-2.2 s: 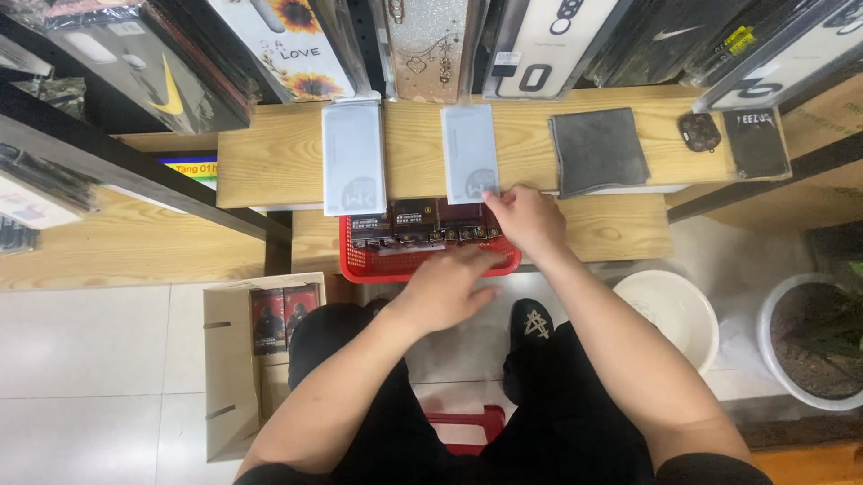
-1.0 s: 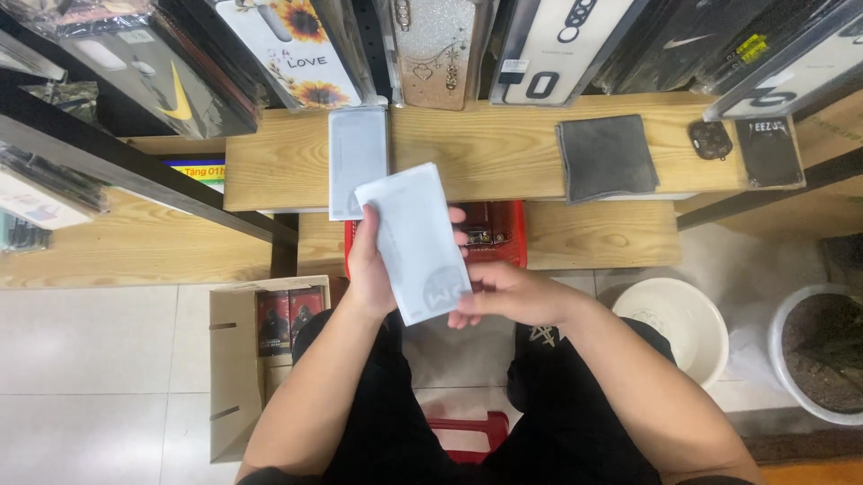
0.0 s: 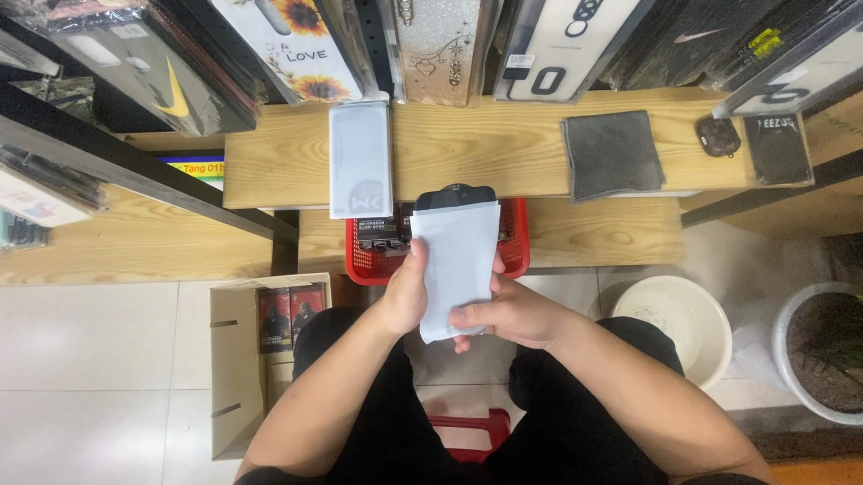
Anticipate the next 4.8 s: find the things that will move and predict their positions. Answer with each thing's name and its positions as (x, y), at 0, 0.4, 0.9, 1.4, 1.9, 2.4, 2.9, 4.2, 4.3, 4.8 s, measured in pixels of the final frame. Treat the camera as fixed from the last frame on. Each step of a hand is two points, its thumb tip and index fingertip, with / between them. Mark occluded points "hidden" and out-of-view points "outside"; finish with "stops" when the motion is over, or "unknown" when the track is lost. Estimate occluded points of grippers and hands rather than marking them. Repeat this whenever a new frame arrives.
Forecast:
white paper sleeve: (456, 271) (449, 264) (476, 299) (504, 348) (510, 353) (484, 345) (465, 311) (414, 248) stops
black glass screen protector: (456, 198) (449, 189) (488, 218) (533, 254) (596, 216) (516, 282) (485, 314) (426, 260) stops
left hand: (412, 234)/(507, 262) (424, 225)/(495, 246) (442, 249)/(524, 285) (481, 303)/(556, 329) (506, 323)/(554, 333) (477, 262)/(529, 290) (454, 255)/(523, 284) (371, 213)/(440, 205) (363, 208)/(445, 210) (362, 203)/(450, 209)
right hand: (447, 316)/(443, 320) (450, 291)/(441, 292) (532, 244)/(493, 224) (595, 261)/(506, 217) (696, 159)/(621, 134) (591, 198)/(517, 186) (534, 232)/(495, 200) (445, 362)/(420, 300) (441, 372)/(409, 312) (438, 384)/(407, 330)

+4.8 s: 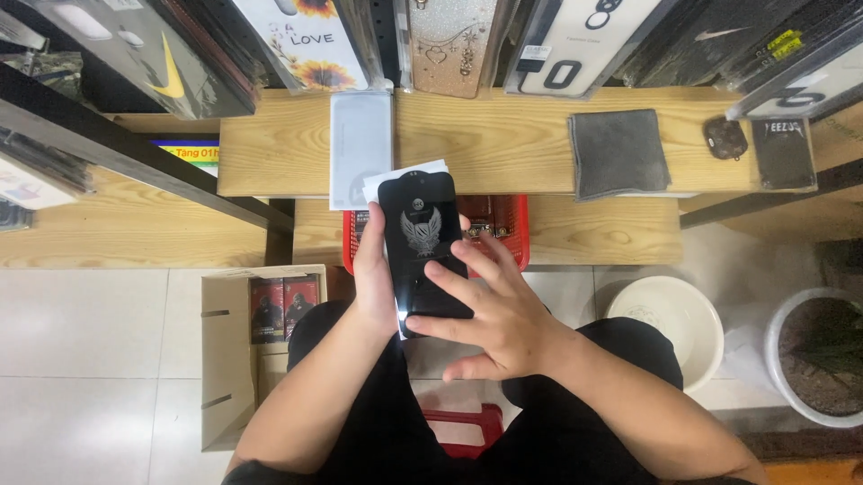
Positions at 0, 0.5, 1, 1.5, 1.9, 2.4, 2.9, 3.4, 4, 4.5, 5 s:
white paper sleeve: (415, 242) (459, 283) (444, 272) (431, 256) (462, 285) (447, 266) (431, 252) (445, 271) (457, 292) (462, 290) (454, 281)
black glass screen protector: (426, 253) (467, 292) (454, 278) (437, 264) (468, 293) (454, 272) (435, 258) (451, 275) (469, 302) (472, 297) (465, 288)
left hand: (366, 197)/(458, 206) (447, 237)/(504, 245) (422, 223)/(491, 228) (390, 207)/(470, 217) (435, 236)/(499, 243) (414, 211)/(489, 221) (386, 207)/(470, 221) (404, 217)/(487, 222) (459, 253)/(492, 230) (448, 226)/(508, 223) (429, 242)/(505, 252)
right hand: (441, 386)/(410, 329) (496, 304)/(469, 242) (479, 344)/(457, 273) (442, 373)/(405, 322) (497, 304)/(465, 240) (469, 345)/(445, 268) (428, 390)/(387, 344) (448, 355)/(412, 301) (491, 318)/(464, 252) (493, 300)/(476, 230) (498, 280)/(497, 204)

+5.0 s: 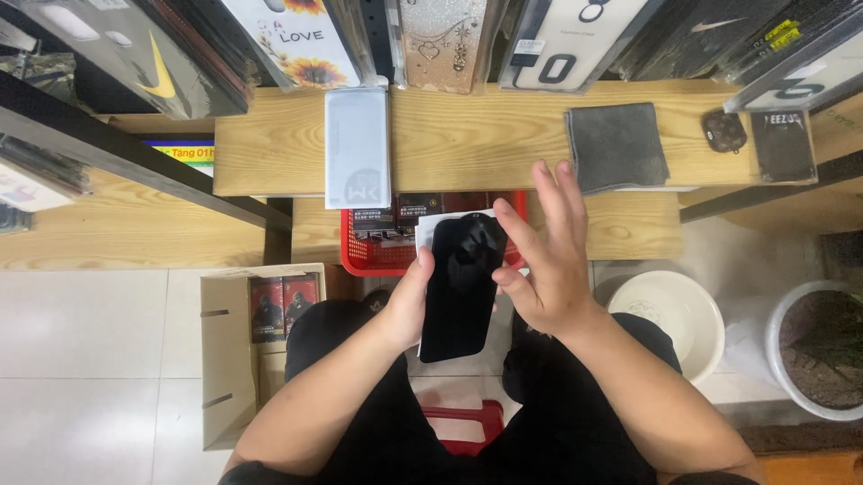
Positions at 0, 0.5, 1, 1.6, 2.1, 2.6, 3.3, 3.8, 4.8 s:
white paper sleeve: (450, 280) (445, 273) (431, 255) (404, 248) (400, 247) (399, 261) (407, 266) (408, 266) (446, 294)
black glass screen protector: (461, 287) (455, 281) (441, 263) (408, 245) (397, 236) (413, 241) (404, 247) (414, 246) (470, 306)
left hand: (424, 241)/(501, 251) (410, 230)/(480, 228) (389, 210)/(453, 198) (347, 203)/(437, 199) (331, 198)/(419, 183) (344, 199)/(390, 167) (336, 198)/(402, 171) (346, 204)/(397, 174) (447, 252)/(480, 197)
right hand: (493, 279)/(492, 202) (493, 279)/(493, 198) (479, 290)/(469, 211) (475, 348)/(451, 264) (479, 384)/(445, 303) (466, 388)/(428, 321) (489, 377)/(454, 304) (478, 390)/(441, 319) (491, 338)/(453, 274)

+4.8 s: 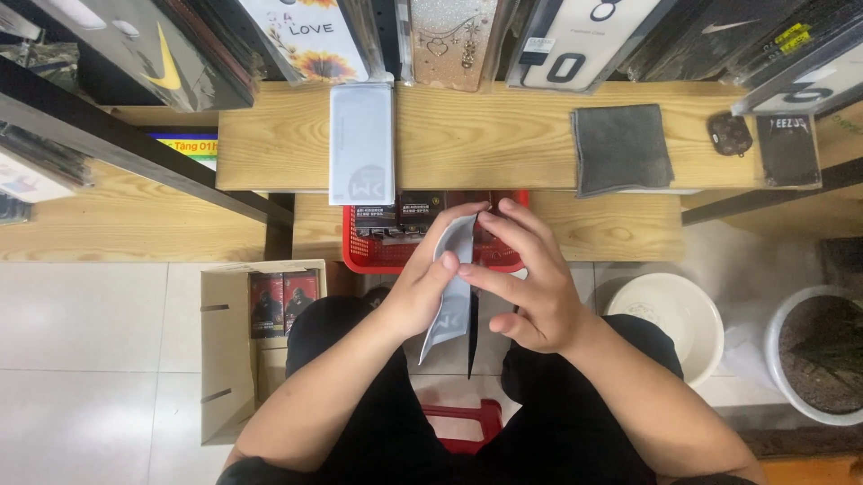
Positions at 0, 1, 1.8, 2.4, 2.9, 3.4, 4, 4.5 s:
white paper sleeve: (450, 291) (468, 254) (440, 250) (442, 252) (444, 251) stops
black glass screen protector: (475, 303) (487, 270) (537, 257) (537, 258) (537, 252) (537, 254) stops
left hand: (453, 248)/(485, 194) (512, 289)/(477, 201) (443, 230)/(455, 210) (462, 233)/(466, 205) (456, 232)/(462, 204) (462, 232)/(472, 203) (456, 232)/(474, 210) (458, 233)/(479, 218)
right hand: (495, 335)/(457, 271) (499, 264)/(494, 193) (600, 208)/(510, 201) (598, 208)/(504, 209) (599, 197)/(505, 199) (597, 199)/(504, 201) (591, 217)/(508, 201) (587, 233)/(501, 212)

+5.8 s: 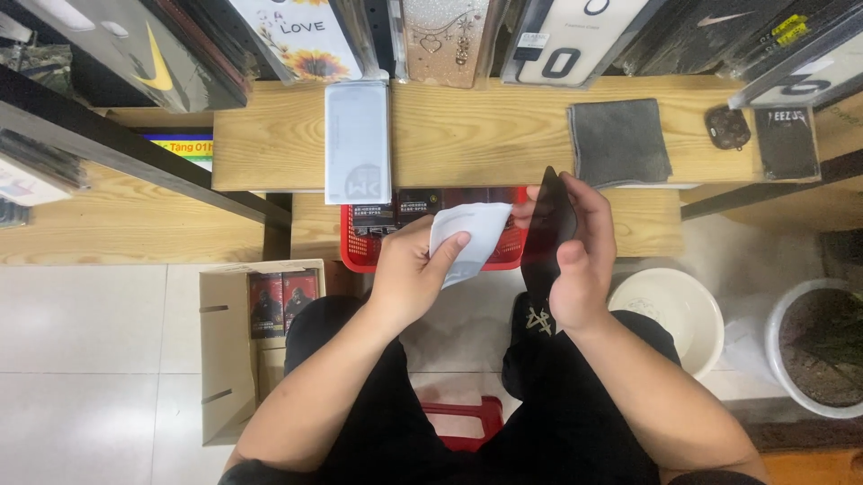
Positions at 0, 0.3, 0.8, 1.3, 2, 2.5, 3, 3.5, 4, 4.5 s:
white paper sleeve: (467, 242) (480, 242) (465, 248) (473, 249) (460, 277) (463, 264) (464, 268) (453, 279) (448, 292) (455, 298)
black glass screen protector: (545, 242) (552, 258) (536, 263) (538, 260) (574, 223) (559, 217) (541, 223) (487, 223) hidden hidden
left hand: (464, 231)/(464, 236) (470, 245)/(467, 251) (456, 249)/(466, 241) (467, 253)/(481, 238) (471, 246)/(477, 242) (472, 250)/(478, 244) (477, 257)/(486, 253) (470, 246)/(472, 249) (467, 237)/(471, 238) (470, 237)/(475, 236)
right hand: (575, 250)/(564, 182) (581, 301)/(567, 206) (568, 293)/(545, 202) (581, 266)/(551, 189) (660, 189)/(623, 160) (641, 185)/(623, 172) (591, 192)/(612, 178) (486, 243)/(507, 188) (474, 269)/(466, 225) (478, 265)/(477, 229)

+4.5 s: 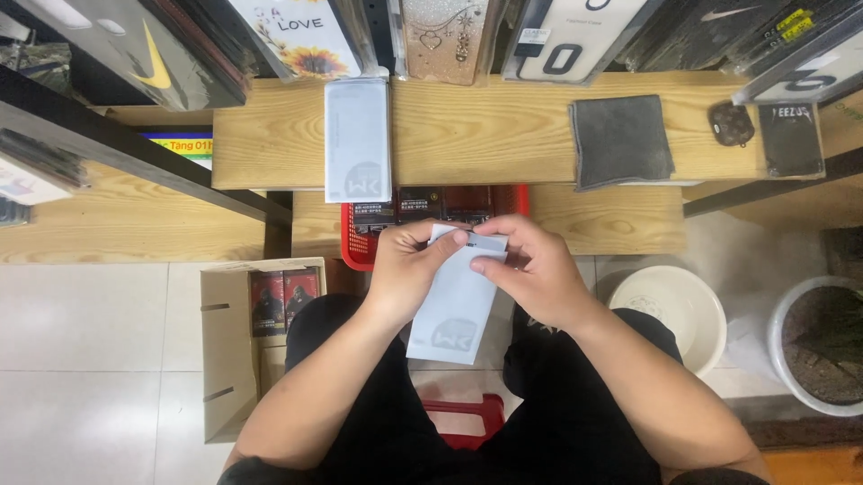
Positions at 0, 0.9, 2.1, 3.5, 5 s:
white paper sleeve: (456, 296) (464, 288) (450, 255) (423, 250) (356, 136)
left hand: (471, 235)/(475, 234) (488, 252)/(484, 239) (432, 205)/(443, 218) (371, 187)/(391, 203) (392, 138)/(341, 96)
right hand: (479, 263)/(478, 227) (488, 252)/(489, 229) (436, 314)/(428, 295) (434, 317)/(437, 330) (465, 298)/(460, 272)

